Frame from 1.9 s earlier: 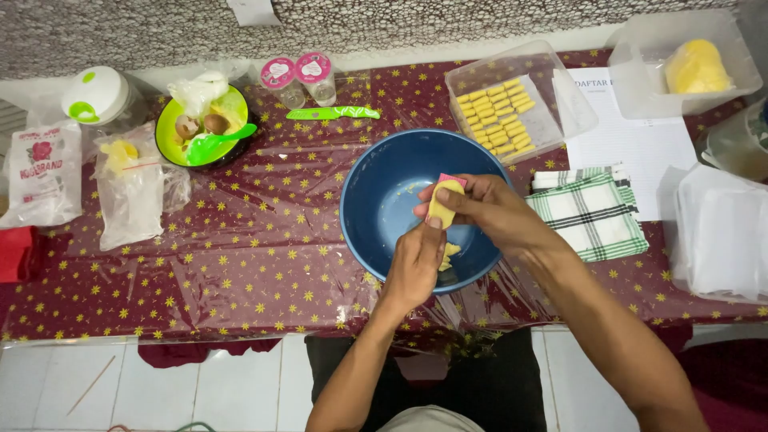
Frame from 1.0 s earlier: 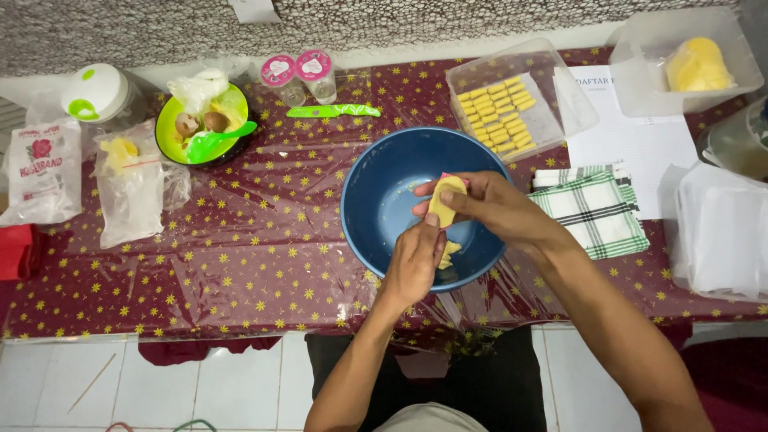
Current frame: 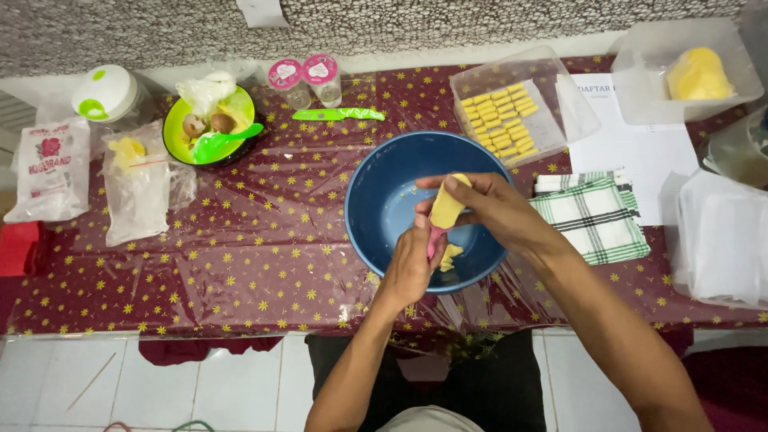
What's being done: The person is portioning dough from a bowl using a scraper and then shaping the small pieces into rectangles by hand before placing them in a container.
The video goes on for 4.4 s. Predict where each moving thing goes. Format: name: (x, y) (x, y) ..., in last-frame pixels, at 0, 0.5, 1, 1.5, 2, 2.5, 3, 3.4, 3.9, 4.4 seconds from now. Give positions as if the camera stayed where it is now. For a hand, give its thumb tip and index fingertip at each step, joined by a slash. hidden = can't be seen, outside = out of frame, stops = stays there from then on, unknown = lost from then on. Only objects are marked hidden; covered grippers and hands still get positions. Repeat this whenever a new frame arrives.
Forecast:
left hand: (420, 215)/(436, 265) (407, 214)/(443, 263) (403, 217)/(449, 238) (397, 219)/(439, 219) (411, 216)/(447, 250) (414, 217)/(444, 260) (418, 222)/(443, 262) (421, 221)/(443, 268) (425, 218)/(442, 265) (428, 217)/(441, 265)
right hand: (443, 176)/(418, 188) (427, 213)/(418, 231) (426, 216)/(422, 231) (420, 226)/(412, 230) (425, 219)/(425, 234) (418, 210)/(424, 245) (420, 197)/(423, 239) (426, 201)/(413, 211) (425, 196)/(407, 203) (424, 185)/(420, 217)

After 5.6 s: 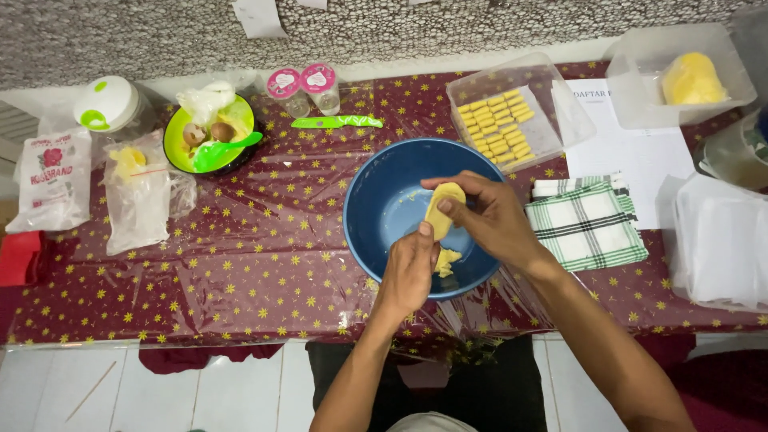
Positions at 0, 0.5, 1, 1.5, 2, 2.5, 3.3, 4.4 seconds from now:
pink plastic scraper with yellow dough: (443, 211) (439, 213) (439, 216) (438, 222) (428, 224) (444, 241) (440, 248) (436, 254)
left hand: (421, 222)/(430, 269) (416, 224)/(425, 274) (417, 232)/(424, 275) (412, 236)/(418, 275) (397, 232)/(409, 278) (415, 239)/(400, 280) (411, 254)/(410, 260) (414, 255)/(411, 263)
right hand: (436, 200)/(427, 184) (436, 196)/(427, 182) (442, 184)/(431, 189) (443, 187)/(434, 203) (440, 225)/(451, 239) (451, 233)/(439, 223) (450, 210)/(443, 206) (428, 240)/(419, 246)

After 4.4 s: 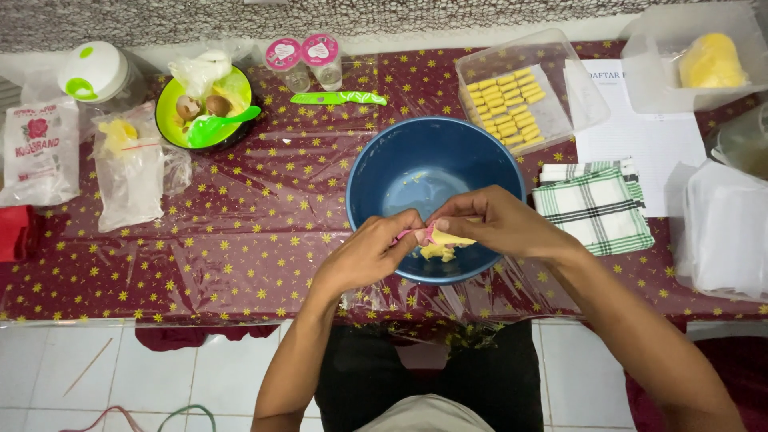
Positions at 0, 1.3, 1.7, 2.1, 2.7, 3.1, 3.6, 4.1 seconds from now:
pink plastic scraper with yellow dough: (444, 236) (454, 219) (450, 198) (443, 206) (448, 211) stops
left hand: (420, 236)/(417, 245) (417, 224)/(419, 240) (421, 224)/(432, 232) (417, 224)/(426, 243) stops
right hand: (436, 222)/(426, 228) (443, 236)/(434, 208) (442, 222)/(449, 192) (441, 218)/(438, 197) (448, 215)/(440, 223) (450, 213)/(443, 228) (431, 215)/(434, 230) (443, 202)/(442, 228)

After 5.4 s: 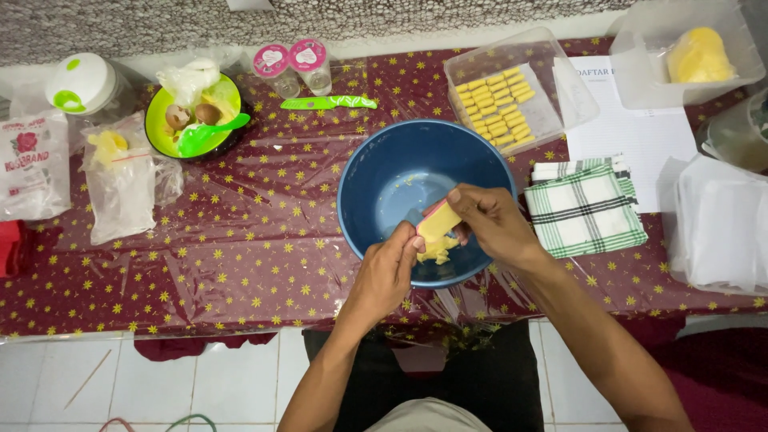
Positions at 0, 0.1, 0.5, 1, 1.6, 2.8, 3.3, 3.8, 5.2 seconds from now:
pink plastic scraper with yellow dough: (439, 220) (440, 220) (437, 216) (429, 208) (428, 202) (411, 194) (437, 229) (432, 235) (447, 225)
left hand: (418, 241)/(420, 255) (416, 240)/(420, 254) (416, 236)/(421, 254) (407, 231)/(416, 251) (414, 232)/(431, 247) (394, 223)/(407, 236) (410, 233)/(419, 243) (417, 238)/(418, 249) (415, 230)/(422, 242)
right hand: (449, 192)/(438, 217) (453, 188)/(425, 207) (456, 200)/(456, 188) (449, 212)/(448, 196) (450, 201)/(457, 184) (455, 221)/(443, 215) (463, 222)/(448, 208) (435, 231)/(426, 231) (435, 232)/(438, 213)

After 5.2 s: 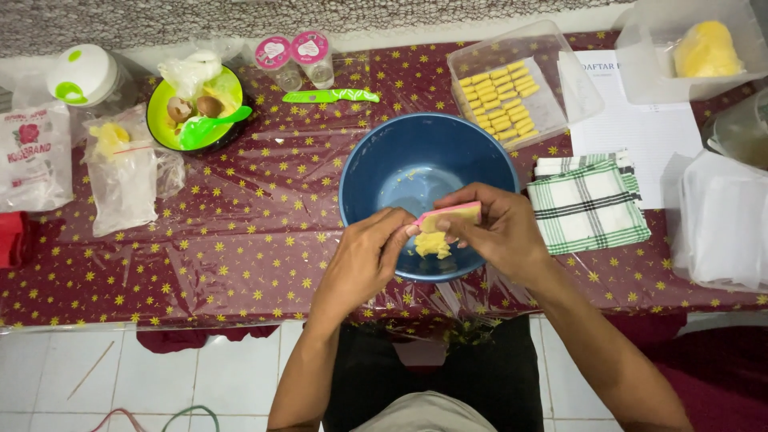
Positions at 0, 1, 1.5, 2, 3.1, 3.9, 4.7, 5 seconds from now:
left hand: (415, 223)/(421, 235) (413, 230)/(424, 241) (413, 234)/(424, 246) (410, 235)/(421, 249) (410, 237)/(423, 250) (408, 239)/(422, 250) (406, 232)/(420, 243) (405, 233)/(418, 246)
right hand: (434, 225)/(438, 206) (437, 206)/(426, 196) (451, 200)/(427, 206) (454, 199)/(421, 202) (459, 199)/(443, 229) (458, 199)/(450, 198) (465, 200)/(463, 194) (462, 193)/(462, 185)

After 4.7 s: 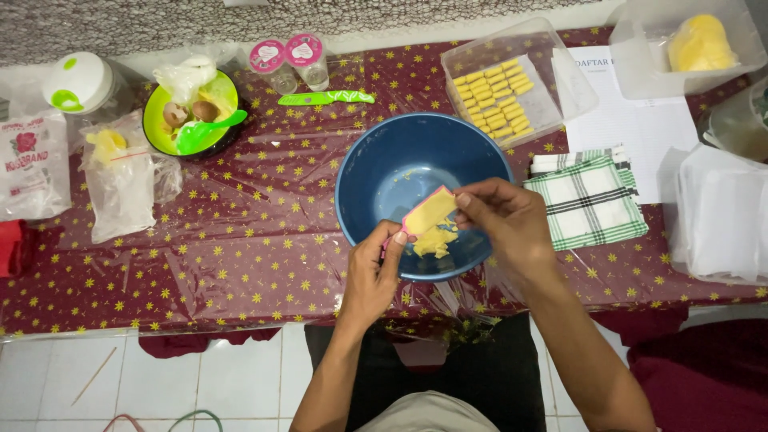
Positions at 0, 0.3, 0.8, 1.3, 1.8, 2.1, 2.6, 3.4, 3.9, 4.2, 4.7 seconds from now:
pink plastic scraper with yellow dough: (428, 212) (428, 213) (442, 214) (443, 218) (444, 221) (440, 222) (438, 223) (441, 225) (438, 229) (436, 232) (443, 239)
left hand: (402, 232)/(416, 243) (401, 233)/(414, 246) (413, 235)/(425, 245) (417, 237)/(428, 250) (415, 241)/(428, 252) (415, 242)/(427, 252) (412, 240)/(426, 250) (408, 244)/(422, 251) (403, 238)/(415, 245) (407, 241)/(419, 244) (409, 243)/(420, 248)
right hand: (461, 199)/(459, 193) (457, 192)/(457, 184) (426, 221)/(422, 200) (434, 209)/(426, 207) (445, 204)/(429, 208) (445, 201)/(425, 204) (458, 200)/(453, 191) (429, 230)/(423, 221) (471, 193)/(448, 192) (471, 231)/(459, 221) (468, 207)/(459, 203)

